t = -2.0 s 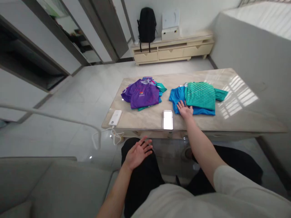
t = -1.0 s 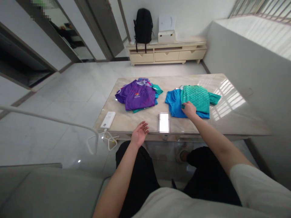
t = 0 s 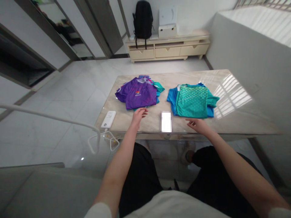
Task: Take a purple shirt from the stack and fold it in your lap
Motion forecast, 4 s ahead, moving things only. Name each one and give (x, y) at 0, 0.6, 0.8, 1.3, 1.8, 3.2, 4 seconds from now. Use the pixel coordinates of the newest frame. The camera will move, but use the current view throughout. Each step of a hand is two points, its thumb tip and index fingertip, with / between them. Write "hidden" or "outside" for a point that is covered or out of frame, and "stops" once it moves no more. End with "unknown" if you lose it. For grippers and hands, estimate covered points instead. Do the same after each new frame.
dark purple shirt: (138, 94) (138, 94) (139, 92) (138, 95) (139, 95) (197, 165) (199, 166)
left hand: (144, 110)/(145, 109) (140, 107)/(140, 104) (139, 106)/(140, 104) (139, 107)/(139, 105) (140, 106)/(140, 106) (178, 162)/(182, 165) (157, 156)/(162, 157)

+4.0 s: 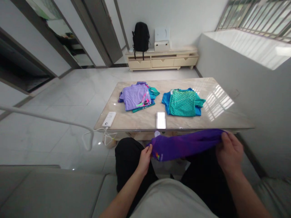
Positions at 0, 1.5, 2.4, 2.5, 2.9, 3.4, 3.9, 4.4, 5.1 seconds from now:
dark purple shirt: (184, 145) (175, 150) (180, 149) (180, 149) (176, 148) (179, 144) (181, 147) (179, 151) (173, 149)
left hand: (153, 144)/(157, 147) (159, 153)/(162, 156) (158, 147)/(156, 150) (159, 147)/(157, 151) (153, 147)/(153, 150) (149, 141)/(148, 146) (169, 153)/(167, 141) (170, 150)/(176, 147) (147, 146)/(152, 143)
right hand: (221, 133)/(218, 132) (190, 146)/(183, 139) (204, 140)/(195, 130) (203, 141)/(194, 132) (205, 142)/(196, 132) (212, 139)/(202, 130) (196, 144)/(185, 132) (194, 145)/(182, 136) (205, 147)/(194, 141)

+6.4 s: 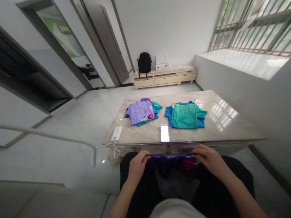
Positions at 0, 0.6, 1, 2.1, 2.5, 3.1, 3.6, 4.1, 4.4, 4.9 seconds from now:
dark purple shirt: (173, 163) (173, 171) (172, 171) (172, 172) (173, 172) (179, 174) (181, 173) (182, 168) stops
left hand: (150, 156)/(151, 157) (174, 165)/(171, 167) (174, 169)/(171, 169) (170, 168)/(174, 168) (170, 166)/(175, 163) (172, 168)/(172, 168) (178, 175)/(178, 174) (169, 165)/(167, 168) (169, 165)/(166, 169) (168, 167)/(167, 162)
right hand: (194, 153)/(192, 156) (173, 167)/(174, 168) (173, 167)/(174, 169) (177, 171)/(172, 155) (175, 167)/(173, 167) (183, 167)/(175, 167) (190, 168)/(180, 167) (199, 161)/(188, 159) (200, 160)/(189, 158) (203, 158)/(191, 155)

